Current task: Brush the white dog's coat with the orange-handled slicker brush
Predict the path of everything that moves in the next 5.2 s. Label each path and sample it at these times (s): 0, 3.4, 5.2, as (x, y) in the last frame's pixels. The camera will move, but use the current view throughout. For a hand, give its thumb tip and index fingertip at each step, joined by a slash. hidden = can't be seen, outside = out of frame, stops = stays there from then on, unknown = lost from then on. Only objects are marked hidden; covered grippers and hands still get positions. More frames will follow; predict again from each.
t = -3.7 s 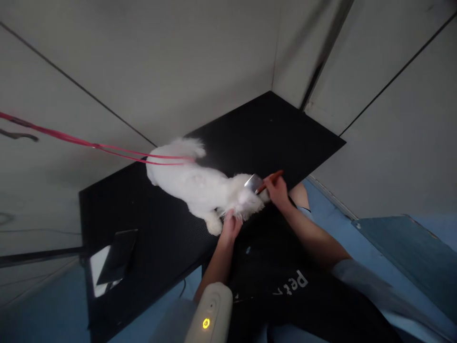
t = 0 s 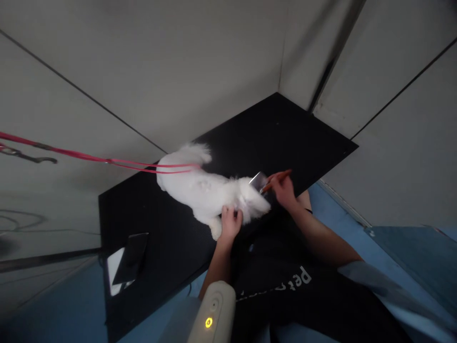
orange-handled slicker brush: (266, 182) (258, 200) (262, 186)
left hand: (238, 211)/(235, 212) (250, 204)/(249, 207) (252, 204)/(248, 199)

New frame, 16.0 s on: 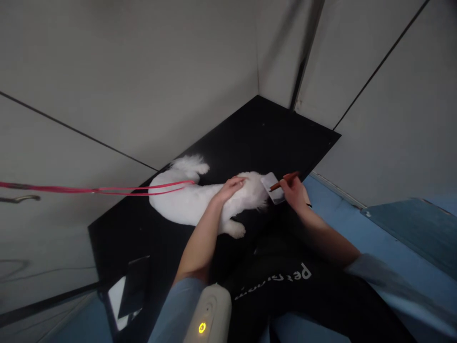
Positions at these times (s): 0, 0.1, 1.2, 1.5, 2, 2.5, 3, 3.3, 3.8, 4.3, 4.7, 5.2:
orange-handled slicker brush: (276, 186) (283, 191) (274, 213) (271, 207) (283, 209) (290, 228) (197, 206) (195, 221) (204, 228) (205, 230) (200, 234) (201, 226)
left hand: (247, 184)/(247, 182) (250, 193)/(249, 185) (259, 187)/(254, 182) unknown
right hand: (278, 183)/(279, 182) (287, 184)/(291, 183) (275, 229)/(275, 233) (275, 217)/(274, 221) (292, 220)/(288, 222) (292, 233)/(295, 234) (204, 221)/(209, 220) (198, 232)/(203, 228) (203, 232)/(207, 228) (202, 230)/(206, 227) (204, 238)/(207, 233) (204, 234)/(207, 229)

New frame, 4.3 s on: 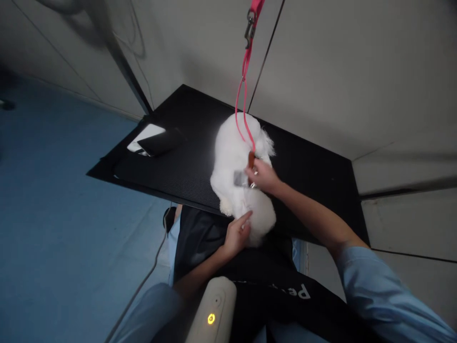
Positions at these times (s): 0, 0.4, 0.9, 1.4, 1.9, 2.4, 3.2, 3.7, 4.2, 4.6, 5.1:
orange-handled slicker brush: (246, 175) (242, 173) (249, 171) (258, 178) (251, 187) (242, 195) (247, 187) (244, 174) (281, 186) (279, 194) (268, 199)
left hand: (250, 225)/(253, 214) (248, 226)/(253, 216) (246, 222)/(252, 213) (245, 223)/(252, 216) (247, 224)/(251, 219) (249, 225)/(249, 232) (241, 169)/(243, 168) (239, 166)/(240, 167) (241, 163)/(242, 164) stops
right hand: (246, 174)/(247, 175) (241, 178)/(244, 179) (244, 176)/(247, 177) (256, 181)/(259, 182) (253, 179)/(255, 180) (243, 180)/(248, 179) (253, 174)/(256, 173) (250, 170)/(253, 168) (275, 186)/(275, 189) (270, 194)/(268, 195) (261, 196)/(260, 198)

